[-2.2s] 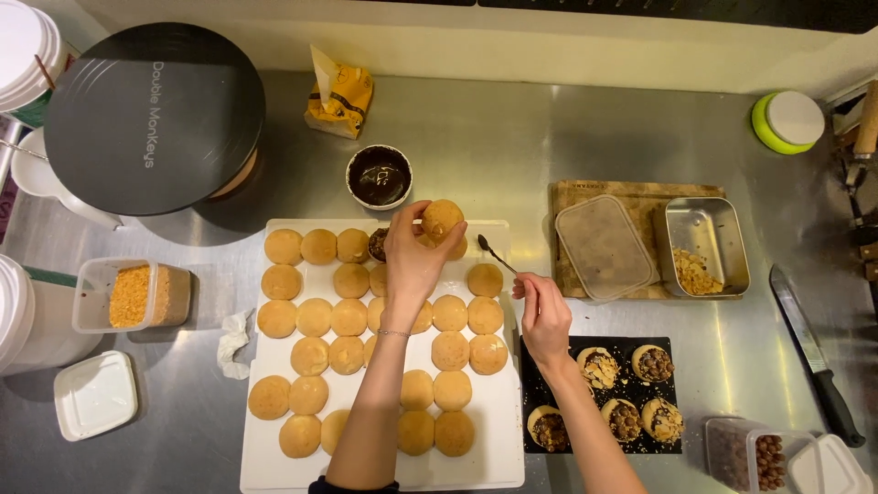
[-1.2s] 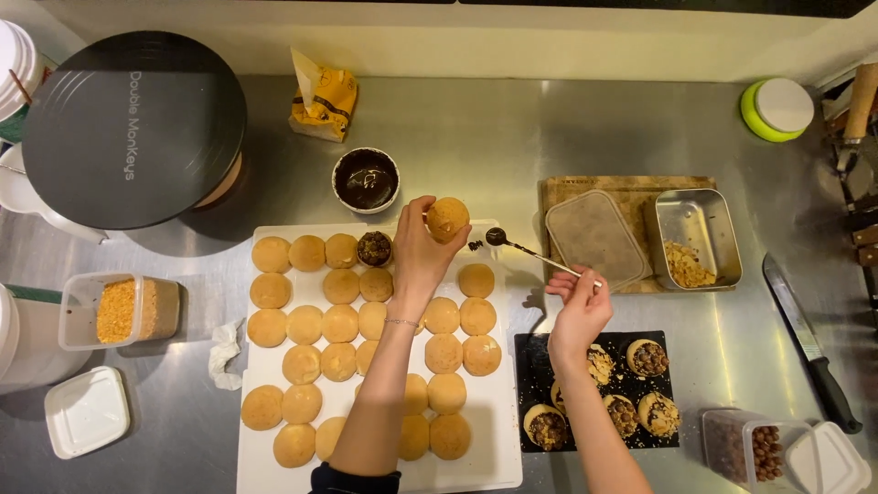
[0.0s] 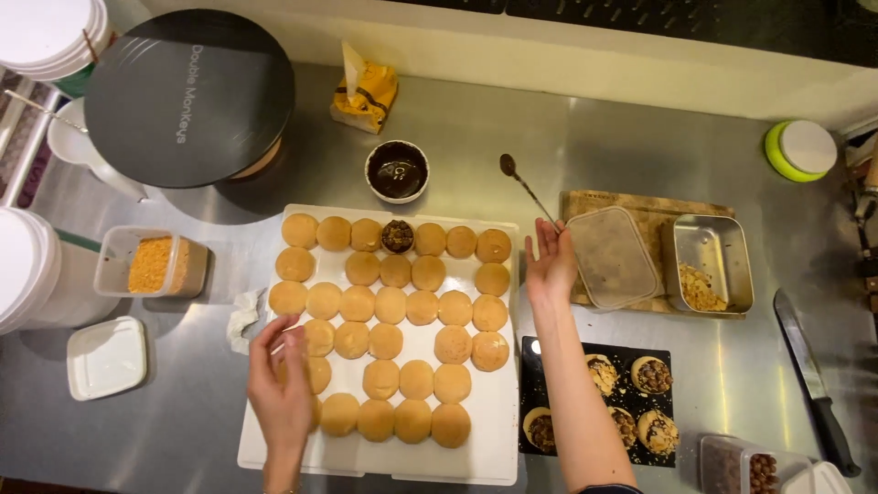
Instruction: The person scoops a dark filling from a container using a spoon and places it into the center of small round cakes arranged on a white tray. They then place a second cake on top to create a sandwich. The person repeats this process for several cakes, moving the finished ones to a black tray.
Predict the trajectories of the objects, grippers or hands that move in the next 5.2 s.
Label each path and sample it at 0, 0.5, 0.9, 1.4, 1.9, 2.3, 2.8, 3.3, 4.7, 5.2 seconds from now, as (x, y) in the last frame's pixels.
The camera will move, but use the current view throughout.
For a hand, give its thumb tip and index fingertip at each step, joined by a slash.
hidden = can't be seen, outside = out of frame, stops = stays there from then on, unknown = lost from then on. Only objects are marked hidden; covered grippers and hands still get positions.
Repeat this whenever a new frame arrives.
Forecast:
long metal spoon: (531, 193) (405, 190) (420, 188) (451, 176) (323, 271) (294, 286) (297, 281) (334, 287) (347, 280) (418, 195)
plain round cake: (295, 265) (300, 264) (305, 263) (254, 253) (212, 267) (214, 273) (222, 271) (230, 256) (289, 263) (293, 264)
left hand: (288, 338)/(290, 319) (318, 281)/(285, 247) (318, 281)/(291, 244) (260, 251)/(248, 243) (198, 260)/(213, 250) (205, 268)/(215, 255) (215, 266)/(228, 259) (231, 255)/(232, 244) (271, 256)/(275, 254) (290, 263)/(280, 252)
right hand: (566, 232)/(560, 224) (416, 195)/(410, 193) (460, 197)/(444, 192) (480, 215)/(475, 208) (370, 283)/(360, 279) (313, 306)/(302, 303) (326, 301)/(317, 297) (371, 308)/(362, 300) (388, 300)/(377, 292) (455, 206)/(449, 201)

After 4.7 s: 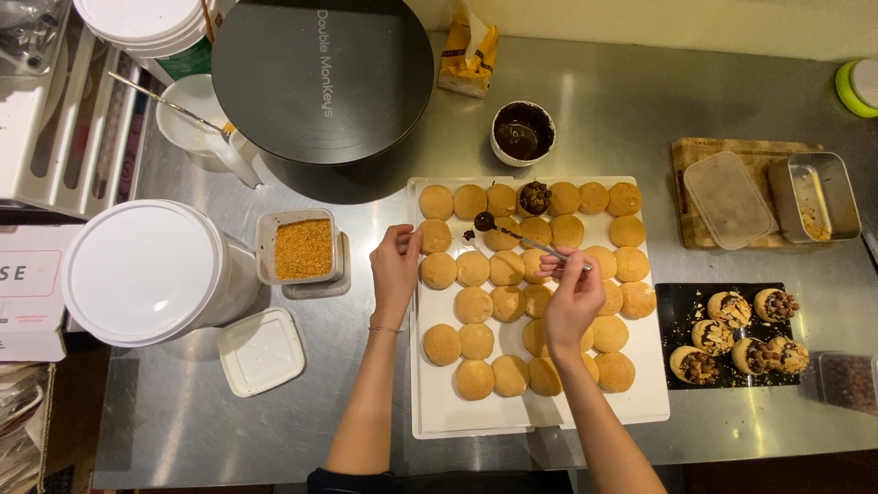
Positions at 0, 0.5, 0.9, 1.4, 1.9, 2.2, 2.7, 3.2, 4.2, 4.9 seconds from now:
long metal spoon: (527, 242) (558, 154) (552, 162) stops
crumpled white tissue: (398, 306) (398, 306) (398, 306) (398, 306) (398, 306) (398, 306) (398, 306) (411, 318) (443, 347) (720, 386)
left hand: (416, 231)/(412, 229) (436, 235)/(417, 227) (432, 238)/(417, 229) (432, 241)/(418, 229) (423, 234)/(414, 227) (424, 238)/(409, 227) (469, 209)/(461, 200) (468, 201)/(456, 208) (442, 337)/(430, 331) (712, 390)/(716, 384)
right hand: (579, 255)/(559, 250) (603, 161)/(588, 158) (505, 235)/(498, 228) (474, 251)/(459, 239) (547, 268)/(533, 243) (704, 380)/(700, 354) outside/(720, 491) (693, 433)/(678, 407) (462, 390)/(466, 345) (768, 370)/(769, 356)

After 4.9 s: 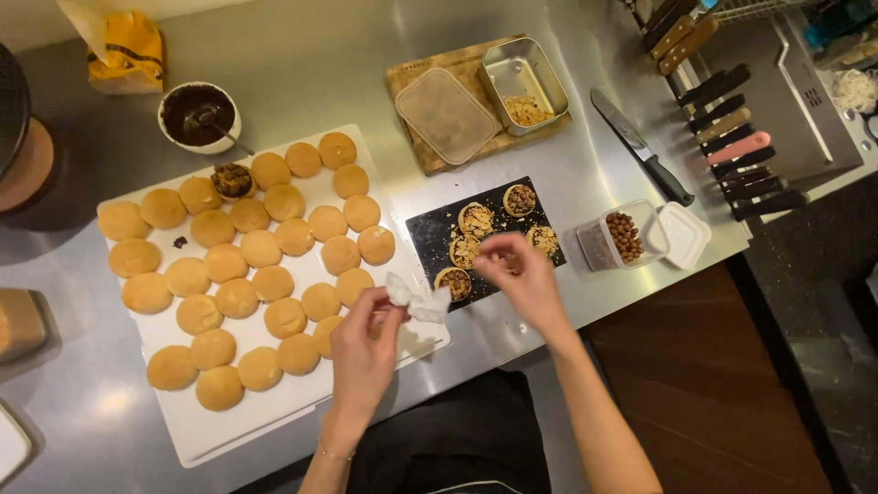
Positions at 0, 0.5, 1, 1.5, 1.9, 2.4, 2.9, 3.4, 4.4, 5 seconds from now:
crumpled white tissue: (417, 299) (53, 406) (60, 404) stops
almond-topped chocolate cake: (476, 220) (476, 220) (477, 218) (478, 216) (478, 214) (470, 196) (164, 229) (174, 238) stops
left hand: (401, 308)/(403, 300) (55, 423)/(31, 421) (90, 440)/(64, 443) (53, 455)/(26, 456) (61, 429)/(41, 427) (44, 406)/(9, 406) (118, 269)/(105, 253) (107, 266)/(103, 251) (140, 258)/(120, 235) (202, 246)/(170, 211)
right hand: (475, 265)/(478, 251) (478, 254)/(455, 219) (474, 272)/(459, 233) (471, 259)/(449, 218) (484, 242)/(471, 194) (471, 219)/(470, 176) (174, 253)/(172, 206) (192, 254)/(187, 215) (216, 226)/(233, 214) (244, 162)/(260, 133)

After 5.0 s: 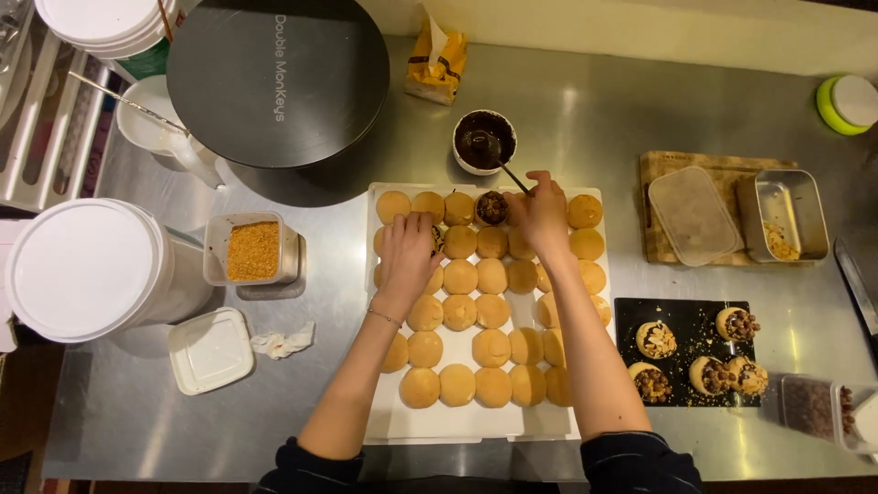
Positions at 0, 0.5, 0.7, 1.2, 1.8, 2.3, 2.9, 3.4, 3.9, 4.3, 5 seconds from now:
long metal spoon: (509, 172) (514, 144) (506, 154) (530, 155) (539, 131) (503, 259) (552, 150) (630, 166) (752, 248) (716, 257) (598, 268)
plain round cake: (460, 242) (460, 242) (460, 242) (468, 236) (406, 213) (379, 235) (475, 241) (466, 246) stops
plain round cake: (587, 243) (587, 243) (587, 243) (587, 243) (587, 243) (587, 243) (587, 243) (587, 243) (585, 247) (579, 247) (469, 326)
left hand: (438, 254)/(432, 217) (451, 256)/(440, 224) (473, 262)/(453, 226) (480, 251)/(455, 225) (403, 205)/(397, 193) (383, 237)/(368, 218) (485, 254)/(470, 222) (464, 253)/(452, 229) (594, 263)/(571, 239) (587, 264)/(569, 228) (461, 329)/(468, 322)
right hand: (505, 198)/(529, 177) (532, 145)/(524, 141) (518, 164)/(507, 163) (578, 162)/(559, 161) (570, 169)/(565, 165) (559, 271)/(540, 269) (606, 161)/(585, 157) (691, 198)/(669, 190) (814, 290)/(787, 277) (772, 282)/(743, 274) (610, 296)/(604, 286)

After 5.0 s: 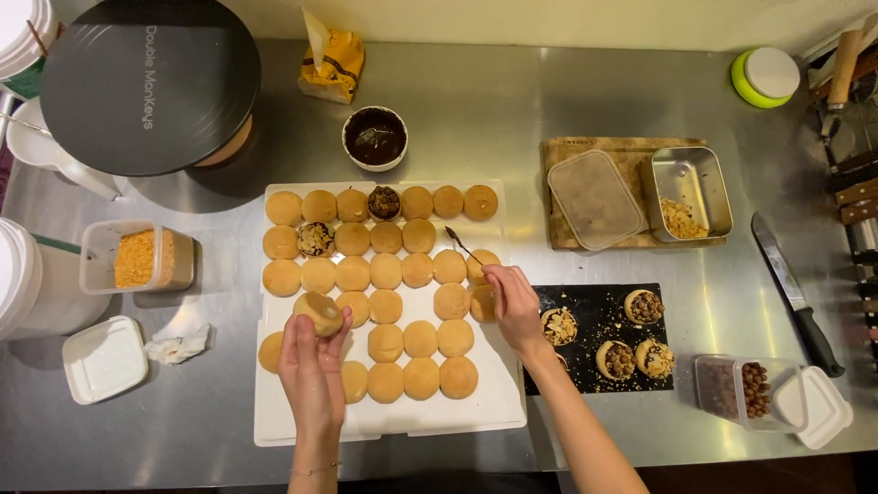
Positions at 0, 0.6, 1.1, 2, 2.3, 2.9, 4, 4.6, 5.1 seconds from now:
long metal spoon: (468, 251) (468, 247) (507, 201) (403, 159) (403, 159) (403, 159) (403, 159) (403, 159) (384, 143)
plain round cake: (320, 314) (290, 318) (215, 308) (329, 348) (454, 379) (416, 396) (259, 338) (261, 328) (253, 327)
almond-topped chocolate cake: (558, 325) (558, 325) (558, 325) (558, 325) (558, 325) (549, 321) (457, 233) stops
left hand: (303, 317)/(321, 311) (282, 321)/(290, 298) (207, 311)/(234, 293) (298, 348)/(315, 331) (420, 376)/(429, 354) (392, 394)/(392, 372) (246, 348)/(259, 327) (247, 337)/(260, 320) (239, 338)/(240, 316)
right hand: (490, 279)/(484, 270) (499, 267)/(491, 260) (554, 231)/(552, 228) (655, 369)/(693, 344) (616, 358)/(629, 319) (532, 334)/(563, 295) (445, 242)/(474, 202) (444, 188)/(455, 167) (388, 150)/(382, 145)

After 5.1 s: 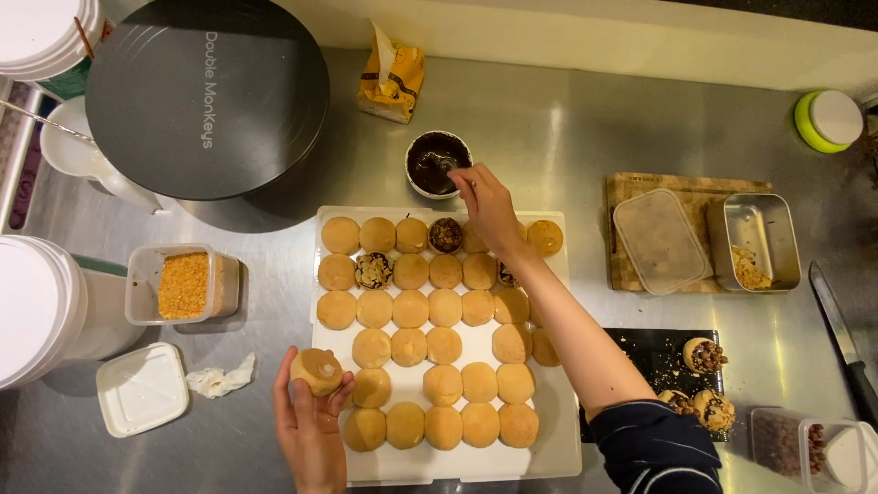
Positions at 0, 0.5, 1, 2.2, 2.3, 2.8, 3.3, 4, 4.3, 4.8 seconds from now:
long metal spoon: (450, 172) (484, 173) (489, 144) (589, 285) (600, 285) (580, 247) (564, 234) (506, 191) (460, 186) (488, 172)
plain round cake: (317, 370) (318, 371) (318, 374) (483, 322) (494, 303) (552, 273) stops
left hand: (299, 381)/(294, 352) (298, 380)/(302, 351) (294, 383)/(300, 354) (497, 335)/(460, 300) (507, 316)/(469, 281) (561, 284)/(535, 254) (545, 284)/(525, 261) (349, 340)/(315, 302) (349, 332)/(322, 287) (351, 327)/(319, 293)
right hand: (455, 180)/(447, 173) (523, 169)/(499, 174) (524, 176)/(519, 169) (618, 302)/(600, 295) (649, 299)/(620, 295) (610, 283)/(604, 275) (605, 261)/(593, 255) (552, 197)/(531, 194) (465, 194)/(457, 194) (537, 197)/(516, 188)

